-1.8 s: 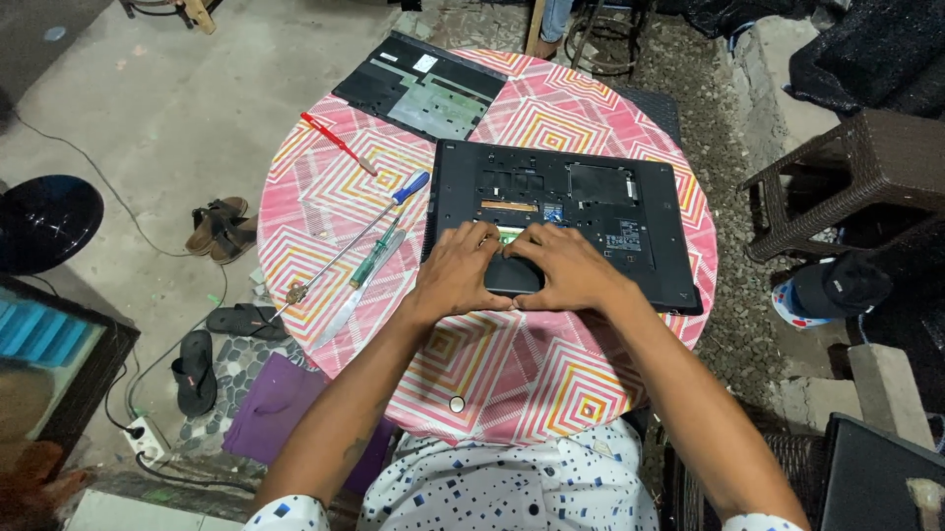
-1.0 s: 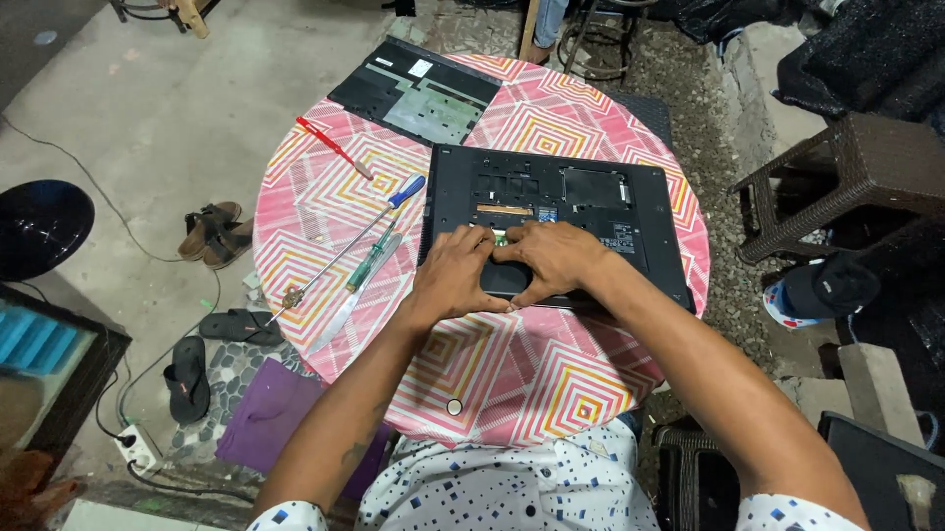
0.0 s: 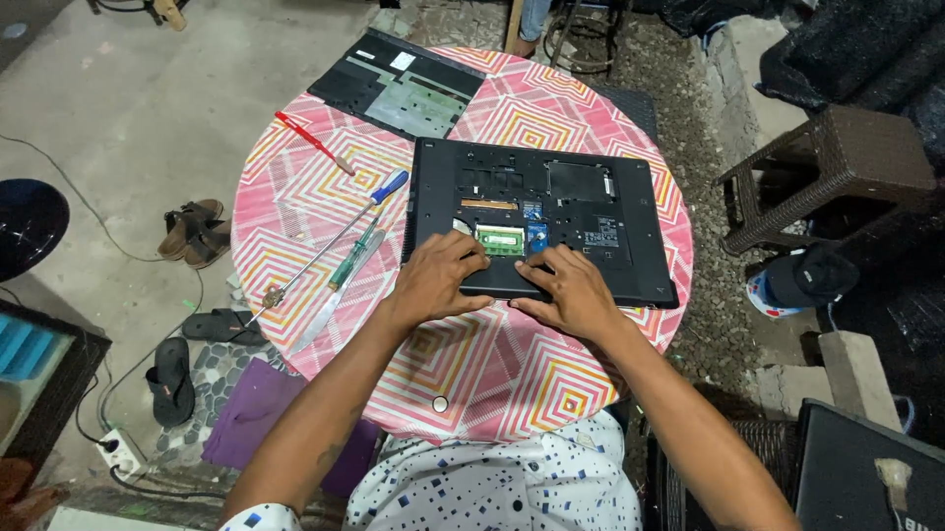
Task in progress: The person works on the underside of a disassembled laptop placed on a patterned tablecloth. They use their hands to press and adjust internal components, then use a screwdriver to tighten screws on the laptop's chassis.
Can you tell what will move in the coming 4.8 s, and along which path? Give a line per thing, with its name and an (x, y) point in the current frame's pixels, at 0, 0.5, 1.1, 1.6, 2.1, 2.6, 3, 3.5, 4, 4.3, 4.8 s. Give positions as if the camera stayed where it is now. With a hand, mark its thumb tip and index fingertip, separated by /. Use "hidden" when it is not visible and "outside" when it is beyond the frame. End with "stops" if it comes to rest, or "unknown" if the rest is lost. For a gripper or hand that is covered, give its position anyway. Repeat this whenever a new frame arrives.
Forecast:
left hand: (492, 304)/(481, 273) (494, 307)/(494, 257) (506, 301)/(493, 260) (493, 305)/(493, 257) (464, 301)/(468, 255) (470, 307)/(467, 264) (485, 303)/(480, 260) (492, 305)/(493, 259) stops
right hand: (514, 303)/(519, 274) (514, 302)/(521, 274) (514, 303)/(524, 265) (515, 293)/(532, 257) (560, 300)/(555, 268) (547, 310)/(558, 275) (536, 306)/(557, 266) stops

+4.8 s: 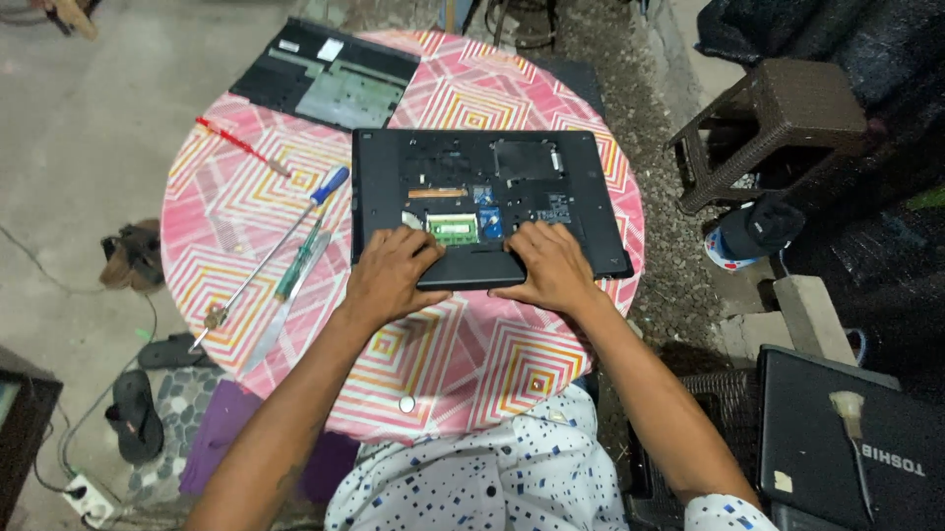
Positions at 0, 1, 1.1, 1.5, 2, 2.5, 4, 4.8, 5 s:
left hand: (448, 298)/(441, 256) (445, 280)/(442, 254) (444, 279)/(441, 254) (444, 278)/(444, 246) (445, 272)/(445, 248) (470, 312)/(457, 243) (473, 290)/(469, 239) (532, 259)/(507, 239) (549, 257)/(526, 233)
right hand: (492, 298)/(511, 253) (496, 289)/(512, 262) (494, 289)/(509, 260) (491, 290)/(494, 245) (492, 286)/(493, 245) (493, 287)/(494, 244) (502, 286)/(492, 254) (601, 216)/(609, 221) (591, 216)/(610, 221)

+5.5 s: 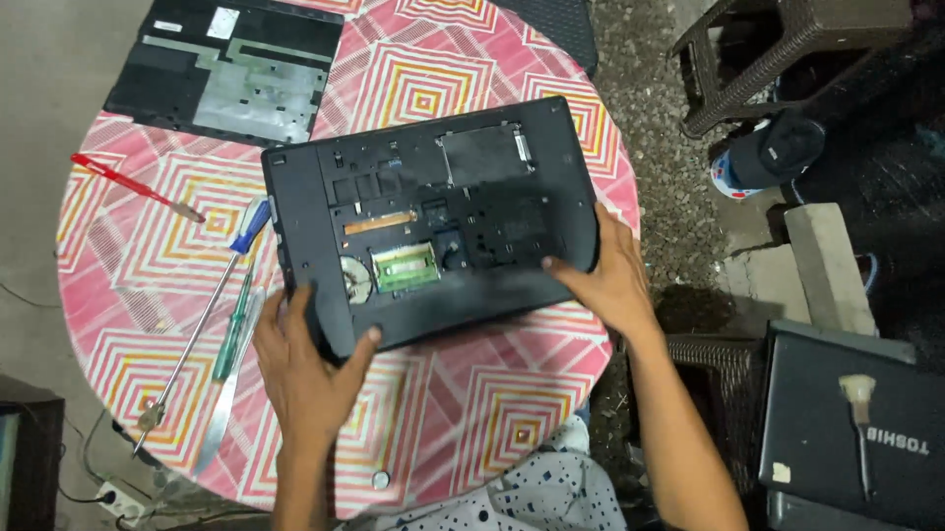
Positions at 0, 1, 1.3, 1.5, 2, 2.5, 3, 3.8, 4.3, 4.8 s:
black laptop with open underside: (440, 226) (431, 209) (433, 205) (438, 205) (437, 198) (422, 211) (446, 215) (466, 197) (462, 191) (511, 231)
left hand: (373, 333)/(306, 287) (391, 336)/(347, 286) (384, 325)/(344, 286) (376, 326)/(348, 286) (363, 325)/(348, 287) (379, 346)/(345, 295) (381, 346)/(350, 292) (546, 307)/(566, 232) (547, 300)/(562, 224) (542, 321)/(534, 291)
right hand: (550, 264)/(599, 200) (537, 250)/(554, 204) (536, 253)/(547, 208) (479, 297)/(487, 253) (426, 329)/(424, 280) (416, 339)/(407, 274) (578, 281)/(588, 232) (574, 293)/(588, 228) (566, 289)/(588, 233) (574, 298)/(599, 243)

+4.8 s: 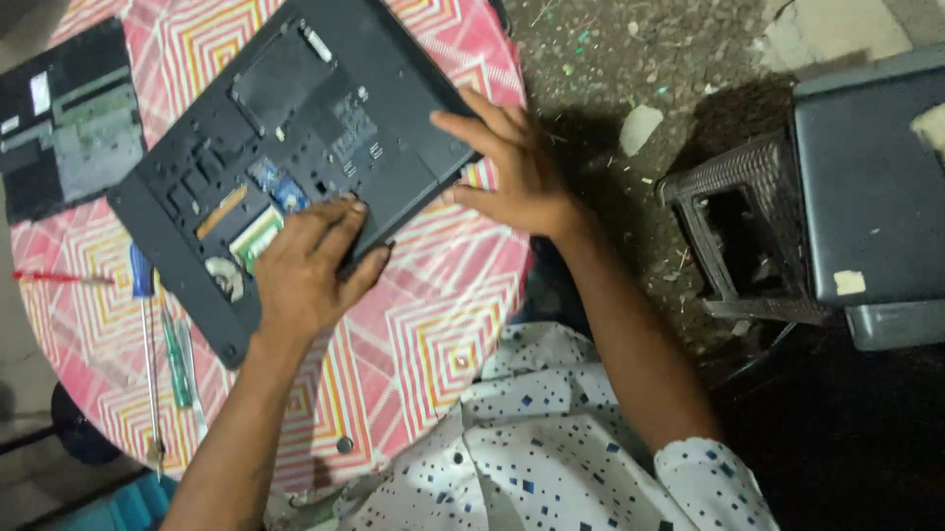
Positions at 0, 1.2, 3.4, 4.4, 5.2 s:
black laptop with open underside: (295, 162) (268, 182) hidden (240, 216) (203, 170)
long blue-handled screwdriver: (151, 354) (151, 354) (151, 354) (212, 312) (457, 164)
left hand: (386, 245)/(361, 216) (231, 349)/(185, 330) (122, 385)/(130, 375) (198, 389)/(199, 381) (294, 300)/(285, 278)
right hand: (451, 196)/(437, 119) (424, 204)/(424, 123) unknown

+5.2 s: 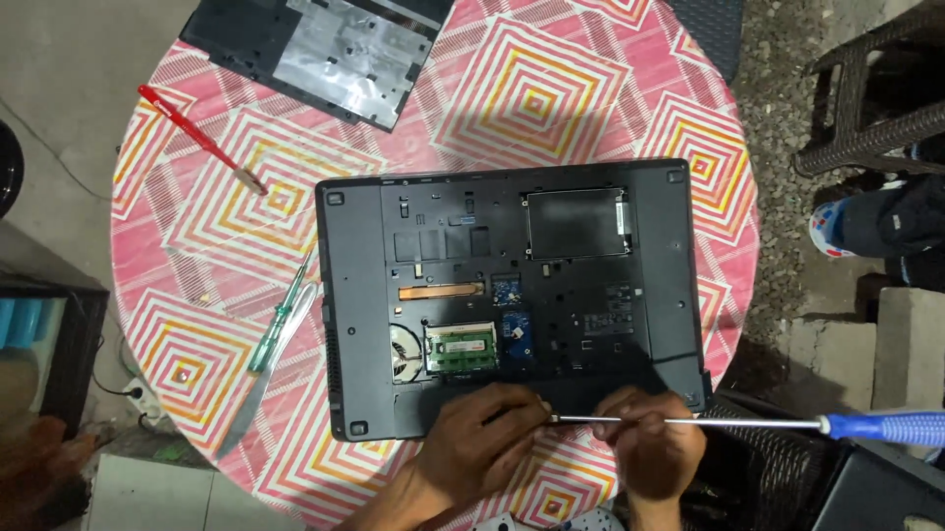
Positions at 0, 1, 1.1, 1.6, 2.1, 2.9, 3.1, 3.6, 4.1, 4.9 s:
long blue-handled screwdriver: (738, 423) (720, 340) (720, 335) stops
left hand: (537, 429)/(547, 409) (537, 362)/(543, 347) (536, 365)/(544, 346) (534, 369)/(540, 352) (535, 364)/(540, 344) (532, 358)/(528, 346) (532, 360)/(534, 343) (534, 361)/(536, 340) (536, 367)/(534, 342) (531, 358)/(530, 345)
right hand: (652, 417)/(627, 418) (630, 340)/(631, 343) (633, 339)/(633, 340) (629, 336)/(631, 330) (636, 334)/(632, 327) (632, 335)/(630, 329) (637, 333)/(631, 329) (636, 334)/(633, 327) (633, 334)/(628, 330) (630, 336)/(626, 332)

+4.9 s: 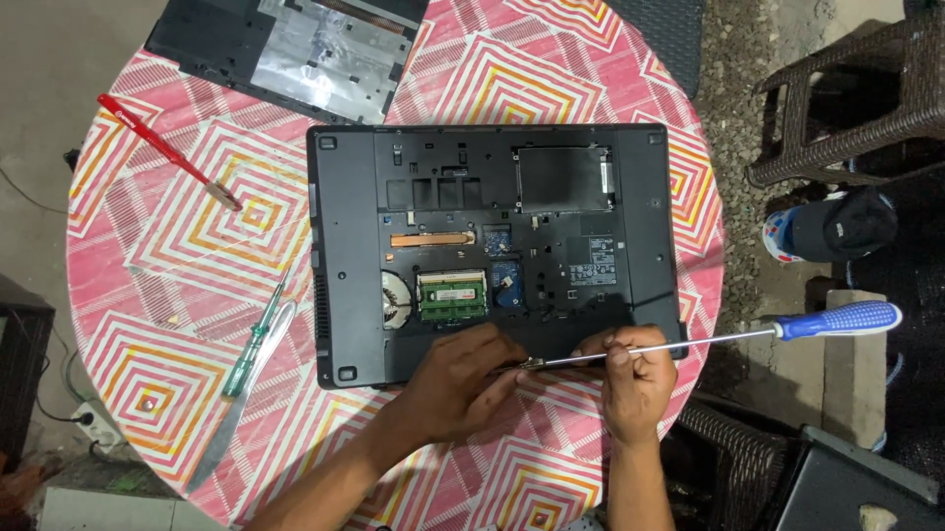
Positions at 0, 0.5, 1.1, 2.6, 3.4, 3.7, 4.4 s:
long blue-handled screwdriver: (701, 342) (705, 348) (704, 348) (550, 411) (528, 408) (529, 410) (538, 426)
black and silver laptop cover panel: (289, 47) (289, 47) (289, 47) outside (136, 27) (163, 87) (249, 105)
left hand: (525, 373)/(523, 360) (528, 369)/(519, 355) (521, 366)/(516, 361) outside (29, 169)/(19, 198) (88, 201)/(80, 207) (214, 239)/(205, 248)
right hand: (619, 349)/(613, 344) (619, 349)/(614, 346) (619, 350)/(617, 348) (512, 424)/(499, 429) (506, 462)/(504, 439) (526, 418)/(520, 404) (536, 430)/(528, 422)

